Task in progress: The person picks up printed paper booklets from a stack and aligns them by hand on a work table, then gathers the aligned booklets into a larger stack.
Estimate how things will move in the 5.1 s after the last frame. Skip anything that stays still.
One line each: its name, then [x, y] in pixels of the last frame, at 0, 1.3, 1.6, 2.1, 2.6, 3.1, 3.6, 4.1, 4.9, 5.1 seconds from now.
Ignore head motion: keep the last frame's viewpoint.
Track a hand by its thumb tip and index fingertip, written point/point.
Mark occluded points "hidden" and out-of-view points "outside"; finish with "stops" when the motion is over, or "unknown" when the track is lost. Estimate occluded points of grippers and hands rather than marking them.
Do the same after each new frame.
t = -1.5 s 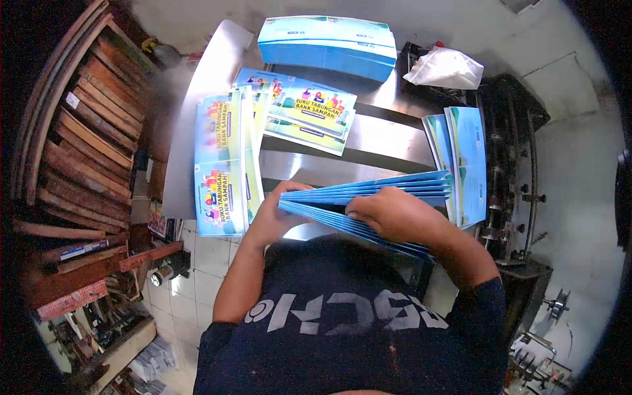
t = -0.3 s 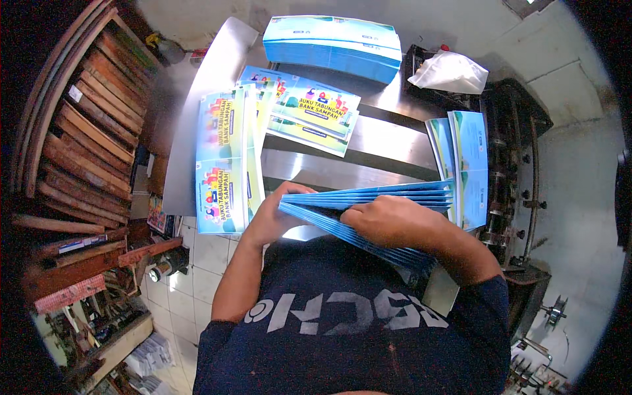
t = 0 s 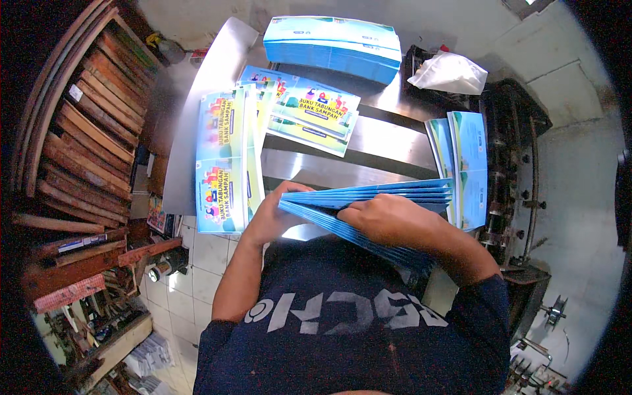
thick stack of blue booklets: [357, 210] [357, 216] [357, 215] [353, 228] [365, 228] [369, 207] [222, 135] [255, 151] [247, 159] [278, 182]
loose pile of printed booklets: [221, 160] [221, 160] [221, 160] [221, 160] [221, 160] [221, 160] [221, 160] [211, 168] [209, 174] hidden
blue printed booklet: hidden hidden hidden [375, 198] [466, 171] stops
left hand: [310, 219]/[308, 193] [309, 221]/[307, 194] [309, 221]/[308, 194] [301, 222]/[299, 195] [310, 224]/[306, 202] [308, 205]/[299, 187] [193, 227]/[207, 214] [248, 227]/[245, 216] [256, 239]/[246, 217] [256, 248]/[241, 227]
right hand: [360, 225]/[355, 219] [392, 216]/[391, 210] [386, 223]/[392, 221] [432, 206]/[434, 204] [472, 186]/[485, 175] [432, 231]/[444, 207] [255, 195]/[234, 184] [250, 110]/[246, 72] [249, 103]/[255, 71] [331, 145]/[341, 90]

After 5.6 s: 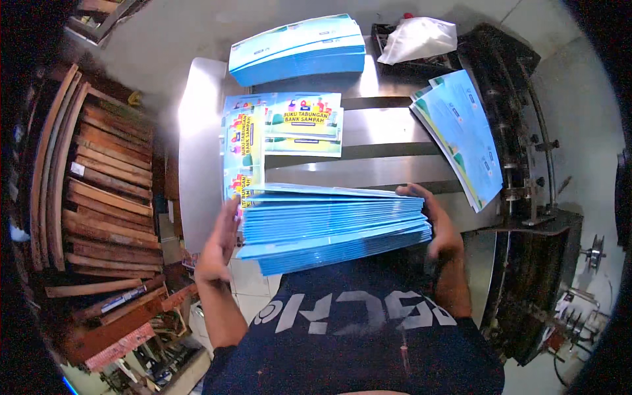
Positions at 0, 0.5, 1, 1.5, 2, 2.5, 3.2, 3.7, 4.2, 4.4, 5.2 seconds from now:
thick stack of blue booklets: [334, 227] [329, 224] [330, 231] [330, 226] [332, 236] [329, 237] [331, 230] [329, 237] [334, 225] [334, 210] [332, 220]
left hand: [253, 242]/[242, 200] [235, 221]/[250, 181] [236, 206]/[259, 197] [236, 198]/[266, 181] [243, 205]/[265, 210] [243, 213]/[266, 208] [227, 204]/[260, 190] [259, 268]/[261, 219] [285, 243]/[259, 209] [281, 234]/[259, 206] [307, 225]/[290, 211]
right hand: [426, 257]/[411, 184] [403, 217]/[408, 179] [421, 200]/[407, 186] [419, 193]/[404, 173] [415, 197]/[398, 201] [419, 194]/[398, 205] [444, 192]/[396, 180] [401, 261]/[404, 207] [389, 235]/[404, 194] [392, 226]/[408, 194] [325, 203]/[335, 191]

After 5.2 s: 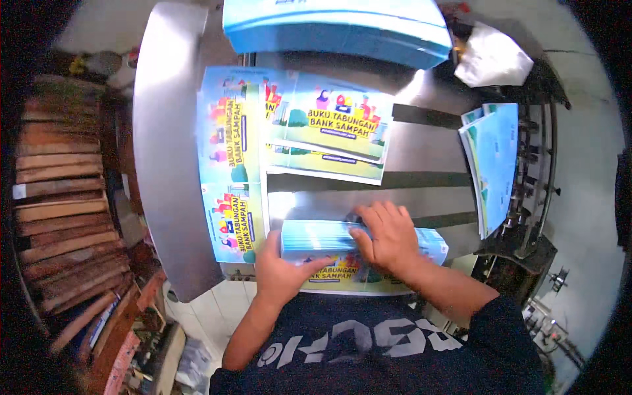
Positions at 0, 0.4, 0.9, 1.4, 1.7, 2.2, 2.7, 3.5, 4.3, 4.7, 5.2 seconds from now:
thick stack of blue booklets: [357, 252] [357, 255] [369, 259] [375, 261] [379, 256] [374, 254] [372, 247] [371, 246] [359, 219] [348, 220] [364, 237]
blue printed booklet: hidden hidden hidden hidden hidden hidden hidden [386, 307] [495, 153] [516, 193] [516, 193]
left hand: [328, 259]/[299, 233] [325, 266]/[289, 229] [309, 257]/[285, 230] [344, 308]/[343, 234] [362, 292]/[371, 228] [338, 273]/[356, 238] [296, 247]/[290, 215] [289, 244]/[281, 216] [273, 239]/[271, 210] [269, 241]/[263, 217] [278, 245]/[268, 214]
right hand: [350, 231]/[358, 211] [364, 259]/[374, 211] [404, 259]/[416, 243] [401, 254]/[418, 225] [399, 257]/[414, 228] [388, 262]/[409, 238] [371, 288]/[385, 269] [385, 274]/[389, 270] [492, 152]/[501, 143] [436, 290]/[460, 223] [420, 258]/[455, 200]

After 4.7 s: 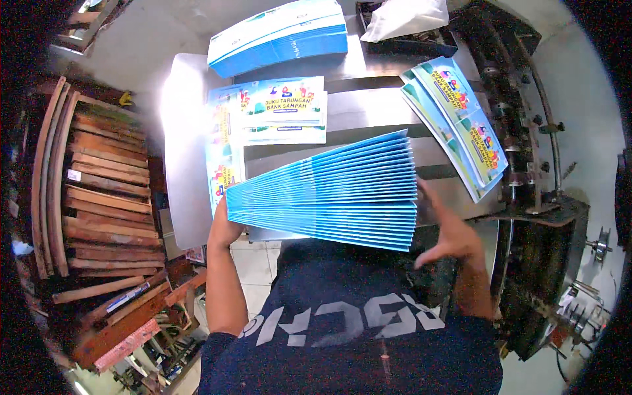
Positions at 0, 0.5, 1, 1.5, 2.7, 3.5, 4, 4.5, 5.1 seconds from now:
thick stack of blue booklets: [321, 194] [320, 196] [320, 208] [318, 208] [322, 192] [322, 190] [320, 185] [319, 178] [327, 179]
blue printed booklet: hidden hidden hidden [314, 168] [435, 122] stops
blue printed booklet: hidden hidden hidden hidden hidden hidden hidden [318, 192] [473, 118]
left hand: [251, 207]/[246, 187] [253, 205]/[249, 183] [264, 210]/[249, 181] [272, 220]/[248, 180] [260, 210]/[249, 188] [272, 212]/[253, 179] [273, 213]/[257, 180] [274, 211]/[260, 183] [272, 212]/[259, 191]
right hand: [415, 259]/[422, 174] [391, 223]/[413, 155] [382, 207]/[383, 188] [366, 184]/[373, 181] [429, 173]/[393, 151] [407, 188]/[410, 164] [366, 199]/[371, 194] [365, 194]/[373, 191] [484, 143]/[489, 130]

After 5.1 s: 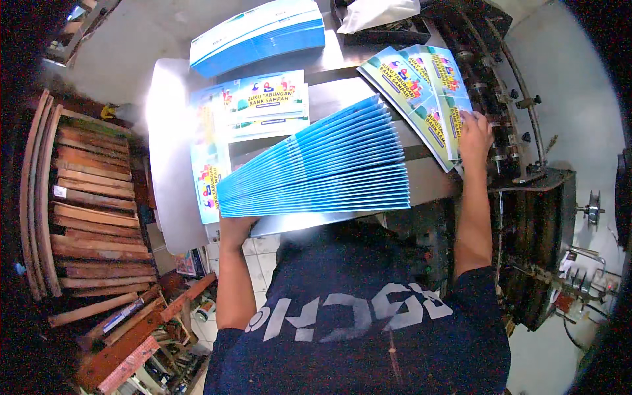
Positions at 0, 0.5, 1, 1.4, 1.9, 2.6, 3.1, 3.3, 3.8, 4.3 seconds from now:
thick stack of blue booklets: [314, 170] [314, 172] [314, 165] [313, 180] [321, 184] [351, 171] [322, 155] [345, 186] [336, 180] [316, 155]
thin bunch of printed booklets: [209, 156] [209, 156] [209, 156] [209, 156] [209, 156] [224, 160] [319, 195] [342, 171] hidden hidden
left hand: [262, 208]/[247, 188] [263, 201]/[252, 181] [262, 202]/[246, 175] [268, 204]/[244, 175] [278, 215]/[242, 184] [224, 167]/[197, 167] [306, 180]/[303, 160] [340, 161]/[332, 140] [266, 199]/[266, 146] [260, 182]/[226, 148]
right hand: [465, 123]/[468, 110] [433, 193]/[441, 122] [377, 180]/[390, 109] [373, 196]/[395, 131] [384, 191]/[399, 146] [402, 163]/[415, 142] [401, 156]/[406, 146] [425, 147]/[413, 140] [401, 178]/[413, 146] [381, 169]/[404, 126]

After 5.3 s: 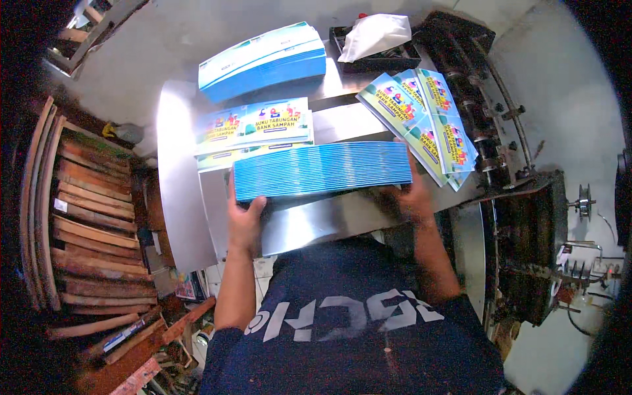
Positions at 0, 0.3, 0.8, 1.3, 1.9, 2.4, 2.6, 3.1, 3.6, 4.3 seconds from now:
thick stack of blue booklets: [322, 169] [322, 170] [315, 210] [308, 207] [315, 208] stops
small pile of printed booklets: [254, 130] [254, 130] [254, 130] [254, 130] [249, 151] [261, 145] [263, 143] [261, 141] [259, 136] [293, 138]
left hand: [267, 198]/[240, 169] [276, 201]/[241, 168] [274, 208]/[262, 203] [281, 210]/[268, 205] [239, 198]/[214, 189] [259, 157]/[254, 139] [252, 147]/[255, 136] [253, 150]/[254, 144] [250, 143]/[254, 137] [233, 158]/[231, 149]
right hand: [380, 186]/[404, 143] [379, 184]/[403, 141] [368, 204]/[384, 180] [317, 193]/[324, 155] [287, 138]/[284, 121] [310, 136]/[303, 133] [304, 133]/[295, 111] [277, 134]/[284, 141] [285, 129]/[287, 125] [358, 131]/[353, 125]

